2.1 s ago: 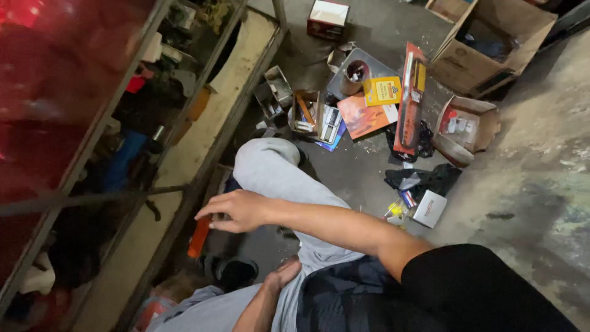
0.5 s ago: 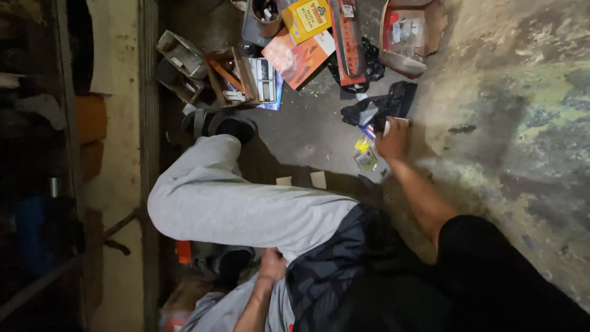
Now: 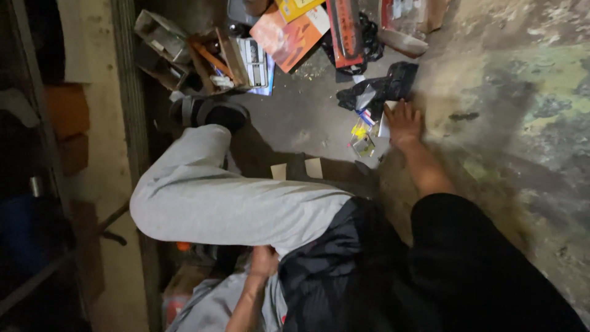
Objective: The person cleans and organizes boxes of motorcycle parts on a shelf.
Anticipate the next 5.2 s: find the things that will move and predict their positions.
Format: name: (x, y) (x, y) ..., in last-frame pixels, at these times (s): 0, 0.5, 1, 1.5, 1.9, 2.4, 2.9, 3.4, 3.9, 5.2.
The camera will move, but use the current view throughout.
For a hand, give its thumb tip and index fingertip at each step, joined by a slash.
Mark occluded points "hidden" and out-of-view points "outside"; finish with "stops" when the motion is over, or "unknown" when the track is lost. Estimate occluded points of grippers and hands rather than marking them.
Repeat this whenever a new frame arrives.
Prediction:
small yellow and white parts box: (366, 117) (366, 117) (360, 116) (343, 122) (343, 122) (343, 122) (337, 118) (348, 118) (306, 114) outside
white box with red lettering: (388, 120) (387, 109) (390, 113) (341, 120) (291, 115) (298, 113) stops
crumpled black plastic bag: (378, 89) (378, 89) (386, 85) (323, 97) (269, 89) (280, 80) (280, 80) (280, 80) (280, 80) hidden
small yellow packet: (360, 134) (360, 134) (363, 128) (362, 121) (362, 116) stops
left hand: (283, 244)/(277, 227) (279, 242)/(279, 233) (277, 231)/(280, 240) (253, 232)/(244, 236) (247, 238)/(237, 234) (246, 239)/(236, 230) (248, 244)/(239, 233) (252, 243)/(243, 235) (251, 242)/(243, 231) (162, 295)/(83, 292)
right hand: (393, 132)/(386, 102) (388, 132)/(385, 94) (384, 136)/(390, 94) (342, 143)/(335, 102) (302, 138)/(291, 104) (351, 146)/(369, 117) (337, 129)/(356, 109) (344, 122)/(367, 113) (310, 125)/(316, 109) (113, 236)/(15, 174)

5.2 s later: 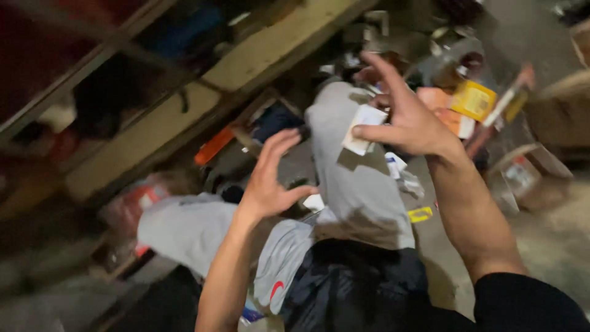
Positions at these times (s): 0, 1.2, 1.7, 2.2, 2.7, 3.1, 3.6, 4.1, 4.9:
small yellow and white parts box: (364, 129) (77, 170) (91, 161) (93, 150) (127, 136) (139, 135) (157, 133) (146, 133) (149, 125)
dark blue cloth: (275, 122) (275, 122) (266, 97) (281, 77) (224, 117) (215, 139) (253, 96) (242, 120) (260, 111)
left hand: (313, 184)/(294, 136) (131, 153)/(147, 118) (143, 144)/(147, 115) (143, 144)/(147, 115) (172, 128)/(184, 99) (216, 124)/(227, 105) (241, 119)/(238, 108) (237, 118)/(216, 109) (239, 106)/(229, 103)
right hand: (360, 130)/(366, 58) (310, 108)/(311, 104) (282, 60)/(273, 62) (277, 32)/(278, 41) (247, 126)/(242, 123) (211, 128)/(193, 107) (258, 55)/(252, 69) (228, 105)/(221, 104) (256, 71)/(244, 90)

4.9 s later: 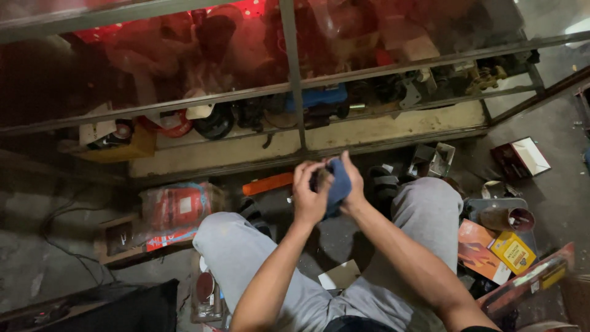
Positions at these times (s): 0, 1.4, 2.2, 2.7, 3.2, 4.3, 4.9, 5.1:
small yellow and white parts box: (319, 179) hidden (307, 184) (312, 187) (318, 178) (308, 174) (294, 174) (305, 178)
dark blue cloth: (337, 184) (323, 191) (330, 177) (326, 180) (335, 163) (332, 185) (311, 170) (322, 177)
left hand: (332, 176)/(320, 168) (323, 189)/(323, 172) (315, 192)/(314, 171) (299, 173)/(309, 163) (304, 170)/(309, 168) (297, 166)/(301, 164) (287, 165)/(291, 162) (294, 168)/(297, 165)
right hand: (347, 153)/(331, 162) (335, 176)/(334, 160) (335, 162)/(330, 157) (324, 181)/(321, 163) (335, 170)/(338, 148) (335, 167)/(333, 157) (313, 190)/(305, 176) (326, 174)/(325, 157)

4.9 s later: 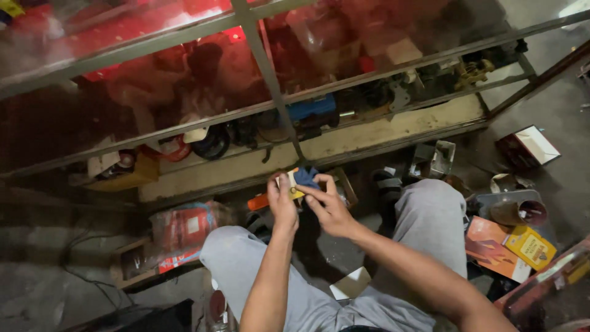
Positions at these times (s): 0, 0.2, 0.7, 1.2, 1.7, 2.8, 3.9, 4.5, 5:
small yellow and white parts box: (292, 184) (303, 188) (316, 191) (312, 196) (304, 192) (307, 189) (304, 186) (304, 186) (294, 181)
dark blue cloth: (307, 179) (319, 184) (327, 170) (325, 177) (317, 187) (331, 178) (324, 175) (329, 172) (301, 192)
left hand: (284, 177)/(288, 173) (291, 180)/(294, 176) (311, 186)/(304, 174) (304, 183)/(306, 183) (294, 181)/(297, 181) (295, 183)/(300, 179) (294, 181)/(302, 171) (298, 185)/(300, 178) (282, 182)/(292, 179)
right hand: (309, 198)/(301, 185) (320, 181)/(318, 165) (325, 172)/(324, 165) (320, 181)/(319, 172) (315, 191)/(312, 183) (333, 169)/(330, 166) (325, 176)/(320, 166) (328, 176)/(324, 165) (302, 208)/(295, 191)

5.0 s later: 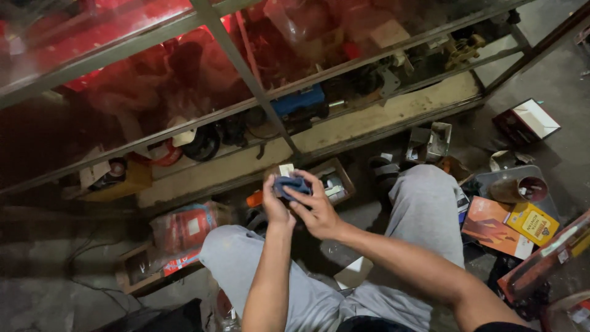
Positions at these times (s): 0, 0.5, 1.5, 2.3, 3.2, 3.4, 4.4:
small yellow and white parts box: (286, 175) (284, 183) (296, 177) (300, 183) (292, 176) (306, 183) (300, 172)
dark blue cloth: (292, 187) (303, 179) (314, 170) (318, 169) (309, 173) (317, 167) (322, 164)
left hand: (274, 178)/(284, 173) (274, 180)/(279, 173) (281, 174)/(293, 167) (289, 176)/(291, 170) (288, 172)/(289, 168) (292, 176)/(293, 171) (295, 170)/(291, 160)
right hand: (294, 203)/(286, 187) (300, 187)/(295, 173) (315, 163)/(311, 153) (312, 171)/(309, 164) (309, 183)/(305, 177) (313, 172)/(310, 168) (325, 152)/(320, 148)

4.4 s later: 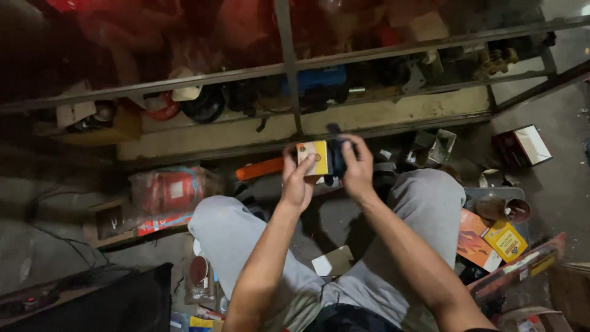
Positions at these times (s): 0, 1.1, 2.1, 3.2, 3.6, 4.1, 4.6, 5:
small yellow and white parts box: (313, 158) (310, 170) (300, 157) (320, 162) (325, 167) (321, 167) (316, 163) (324, 172)
dark blue cloth: (336, 155) (324, 155) (318, 162) (339, 153) (350, 153) (338, 154) (335, 164) (341, 157)
left hand: (309, 155)/(306, 144) (294, 156)/(306, 153) (294, 161)/(298, 149) (313, 161)/(312, 150) (327, 167)/(319, 149) (317, 164)/(313, 146) (313, 160)/(311, 143) (317, 166)/(316, 147)
right hand: (344, 144)/(339, 139) (321, 162)/(317, 154) (320, 168)/(315, 163) (339, 146)/(333, 143) (361, 141)/(353, 138) (339, 153)/(334, 152) (336, 153)/(331, 154) (341, 150)/(336, 148)

